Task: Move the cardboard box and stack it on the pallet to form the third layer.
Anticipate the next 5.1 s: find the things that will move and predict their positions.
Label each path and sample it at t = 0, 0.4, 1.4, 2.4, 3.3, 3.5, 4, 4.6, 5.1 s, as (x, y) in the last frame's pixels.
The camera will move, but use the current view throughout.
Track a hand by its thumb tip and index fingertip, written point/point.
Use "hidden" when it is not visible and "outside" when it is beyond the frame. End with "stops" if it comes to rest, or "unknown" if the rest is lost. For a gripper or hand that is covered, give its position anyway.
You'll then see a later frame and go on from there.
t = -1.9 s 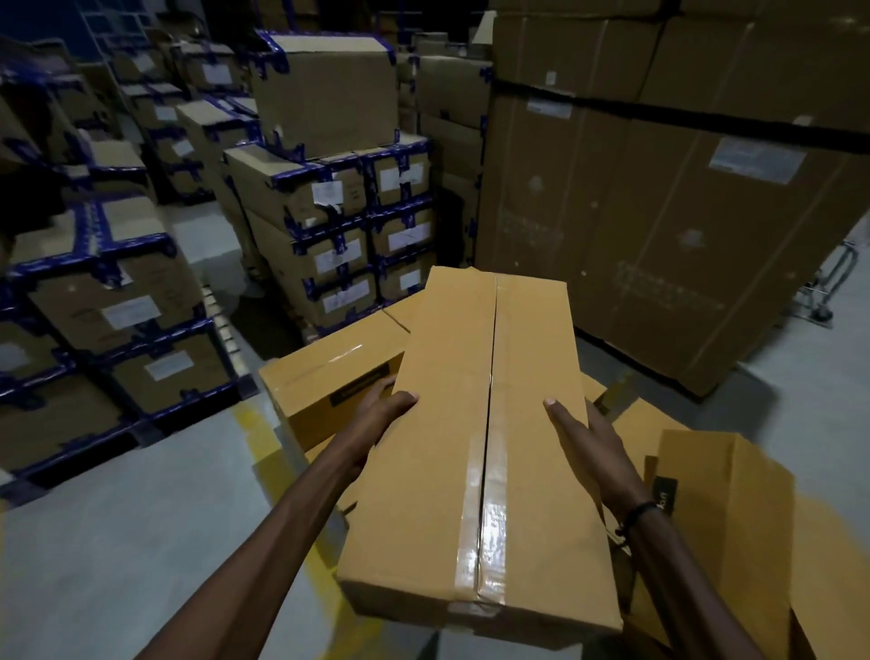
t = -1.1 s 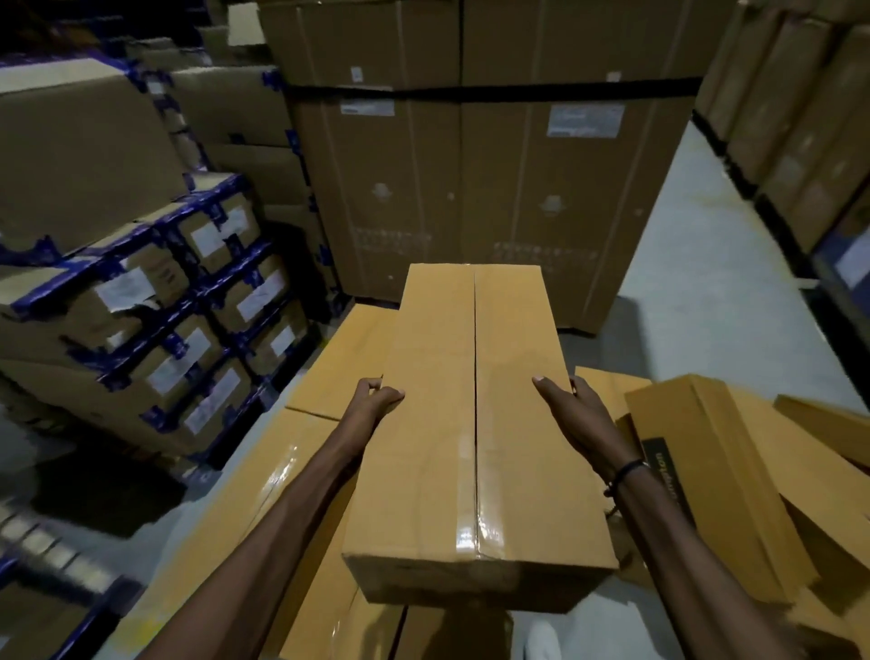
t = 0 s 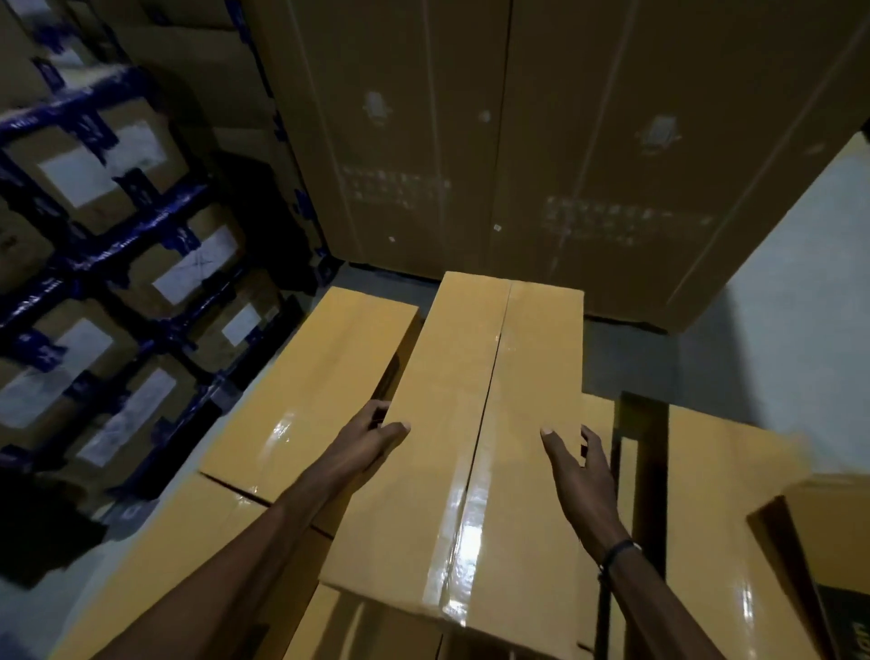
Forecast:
taped brown cardboard box: (483, 429) (455, 435) (442, 436) (439, 428) (439, 419) (439, 418) (438, 416) (422, 415) (422, 415)
left hand: (408, 421)/(402, 412) (386, 428)/(377, 408) (367, 440)/(362, 414) (351, 485)/(352, 445) (310, 532)/(332, 483) (310, 531)/(333, 484) (303, 524)/(334, 481) (288, 539)/(296, 508) outside
right hand: (552, 428)/(583, 421) (493, 432)/(522, 427) (466, 441)/(495, 437) (432, 486)/(462, 458) (407, 579)/(454, 495) (409, 578)/(454, 493) (429, 585)/(455, 498) (420, 626)/(437, 557) outside

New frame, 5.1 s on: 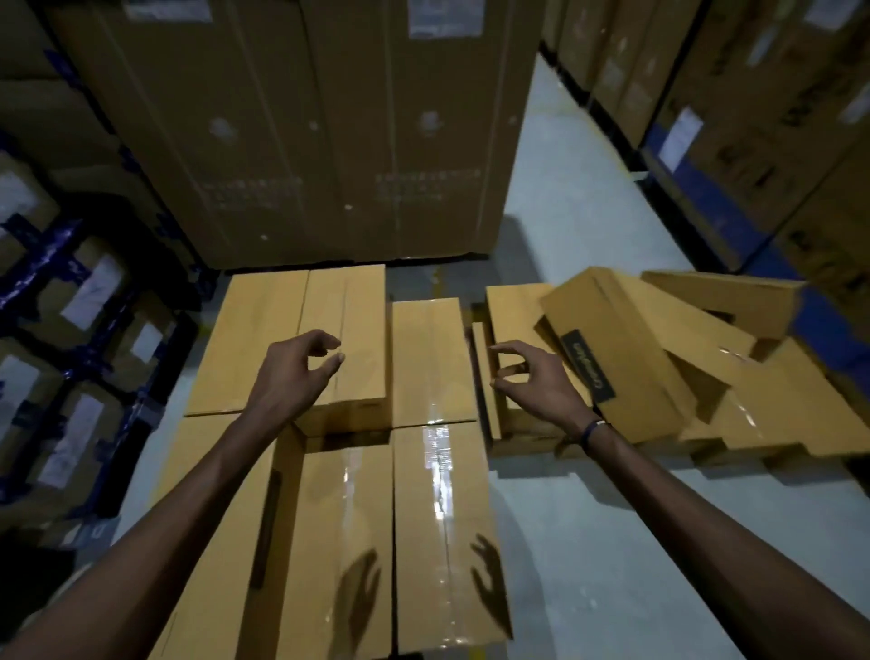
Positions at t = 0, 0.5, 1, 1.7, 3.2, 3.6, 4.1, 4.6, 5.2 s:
taped brown cardboard box: (618, 354) (618, 354) (618, 354) (618, 354) (620, 346) (647, 311) (716, 279) (747, 304) (798, 411)
left hand: (341, 356)/(338, 343) (696, 395)/(686, 386) (797, 338)/(782, 331) (712, 276)/(695, 274) (651, 325)/(616, 323) (671, 287)/(630, 285) (752, 240)/(682, 250) (771, 273)/(682, 271) (855, 413)/(733, 376)
right hand: (495, 382)/(491, 351) outside outside (812, 288)/(808, 275) (658, 322)/(654, 325) (696, 275)/(684, 273) (803, 216)/(783, 213) outside/(862, 230) outside

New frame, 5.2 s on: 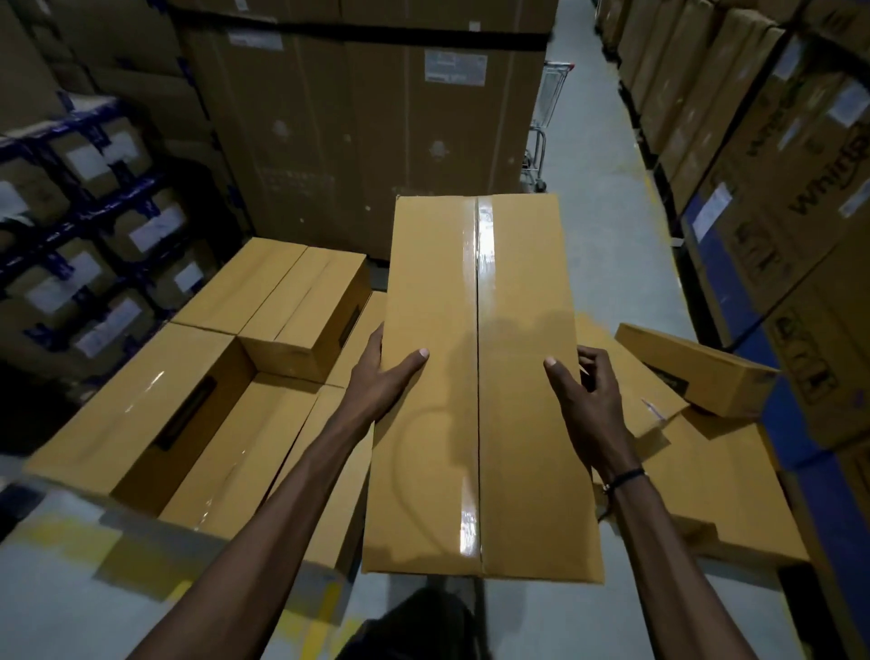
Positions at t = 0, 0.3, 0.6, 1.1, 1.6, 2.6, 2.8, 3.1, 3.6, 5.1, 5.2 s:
taped brown cardboard box: (480, 381) (391, 440) (252, 491) (70, 532) (118, 459) (202, 427) (211, 427) (224, 430) (233, 435) (223, 427) (223, 427)
left hand: (427, 351)/(393, 322) (314, 421)/(291, 382) (125, 488)/(126, 439) outside (13, 422)/(34, 392) (157, 401)/(164, 383) (164, 404)/(172, 386) (176, 410)/(180, 390) (184, 416)/(184, 394) (114, 509)/(140, 461) (116, 507)/(139, 460)
right hand: (552, 362)/(567, 352) (452, 427)/(477, 412) (285, 488)/(326, 466) (53, 530)/(127, 506) (106, 441)/(182, 425) (208, 403)/(243, 397) (219, 406)/(249, 398) (238, 417)/(260, 404) (248, 422)/(270, 411) (157, 507)/(221, 470) (158, 507)/(222, 469)

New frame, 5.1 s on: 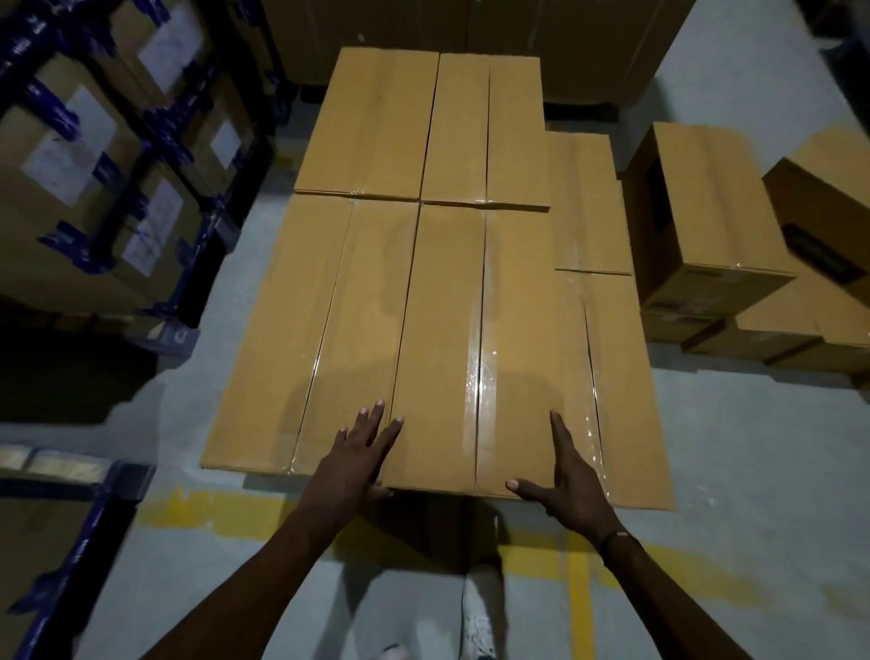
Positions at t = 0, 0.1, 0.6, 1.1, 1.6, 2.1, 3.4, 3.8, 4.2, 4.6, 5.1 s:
taped brown cardboard box: (480, 340) (479, 340) (480, 336) (477, 335) (456, 330) stops
left hand: (386, 489)/(397, 413) (387, 485)/(396, 411) (380, 485)/(396, 410) (377, 486)/(394, 425) (434, 516)/(437, 478) outside outside outside outside (734, 153)/(697, 157) (703, 192)/(667, 185)
right hand: (508, 485)/(555, 407) (509, 484)/(556, 406) (506, 484)/(552, 407) (521, 486)/(552, 424) (745, 576)/(747, 519) unknown

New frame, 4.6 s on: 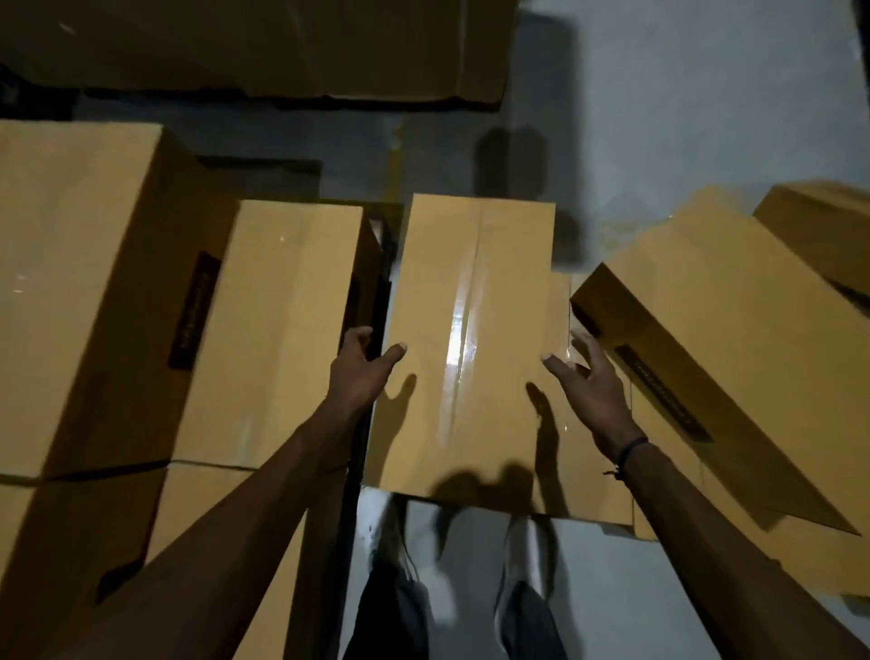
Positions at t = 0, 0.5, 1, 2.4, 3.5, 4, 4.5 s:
taped brown cardboard box: (462, 347) (461, 345) (429, 329) outside (188, 303) (199, 316) (198, 315)
left hand: (403, 342)/(373, 327) (425, 352)/(395, 322) (366, 314)/(320, 278) outside (101, 294)/(92, 270) (125, 312)/(108, 285) (132, 324)/(103, 281)
right hand: (547, 351)/(573, 326) (508, 351)/(543, 330) (496, 300)/(521, 259) outside (224, 273)/(272, 243) (235, 297)/(294, 265) (239, 309)/(289, 274)

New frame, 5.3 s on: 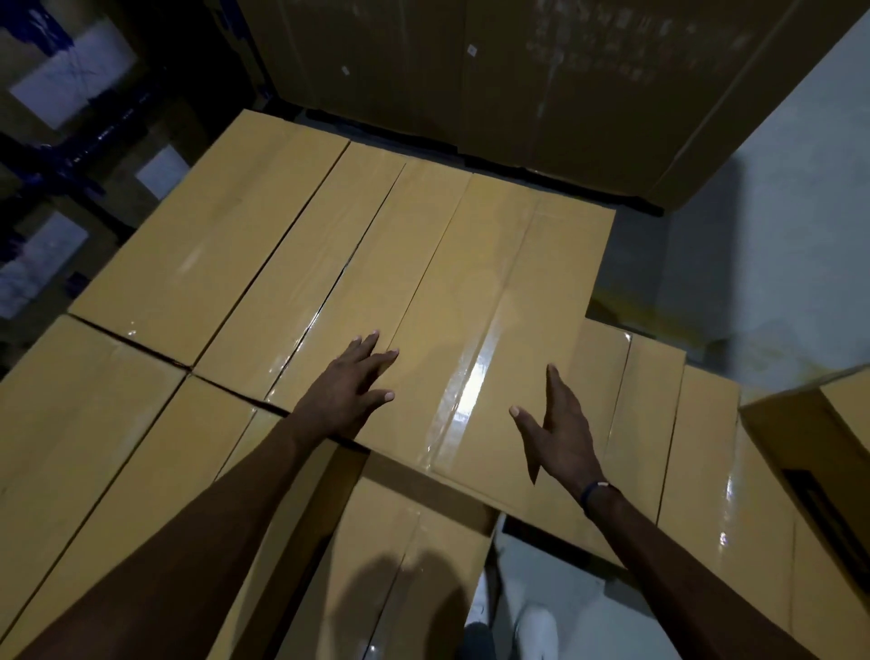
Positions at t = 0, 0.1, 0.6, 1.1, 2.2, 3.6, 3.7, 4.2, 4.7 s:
left hand: (394, 393)/(394, 349) (380, 412)/(381, 370) (338, 463)/(359, 410) (349, 448)/(355, 410) (437, 551)/(450, 462) outside outside outside outside
right hand: (515, 406)/(553, 363) (513, 426)/(548, 380) (478, 505)/(535, 426) (480, 501)/(535, 425) outside/(785, 569) unknown

